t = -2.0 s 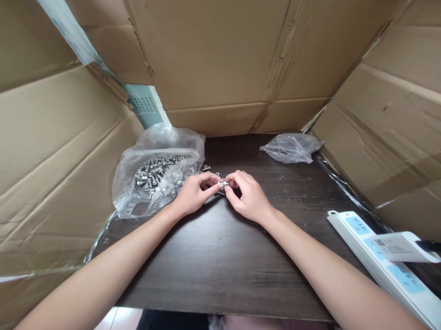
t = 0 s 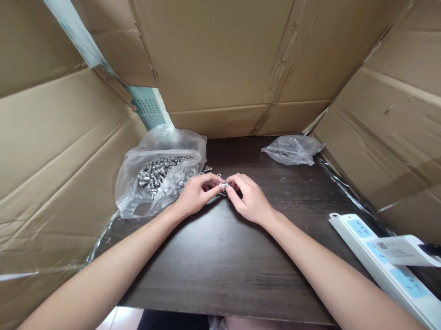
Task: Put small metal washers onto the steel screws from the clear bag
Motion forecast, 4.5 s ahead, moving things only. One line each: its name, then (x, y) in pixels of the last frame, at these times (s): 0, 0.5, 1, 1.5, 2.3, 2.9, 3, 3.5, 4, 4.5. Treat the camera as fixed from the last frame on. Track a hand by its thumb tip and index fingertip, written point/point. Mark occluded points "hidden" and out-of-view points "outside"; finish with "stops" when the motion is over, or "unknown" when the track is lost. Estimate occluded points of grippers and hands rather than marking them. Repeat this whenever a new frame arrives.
left hand: (224, 186)/(224, 185) (224, 186)/(224, 185) (224, 186)/(224, 185) (224, 186)/(224, 185) (224, 188)/(225, 185) (222, 191)/(224, 188) (222, 191)/(224, 188) (220, 190)/(218, 197) (221, 187)/(216, 196) (222, 191)/(222, 190)

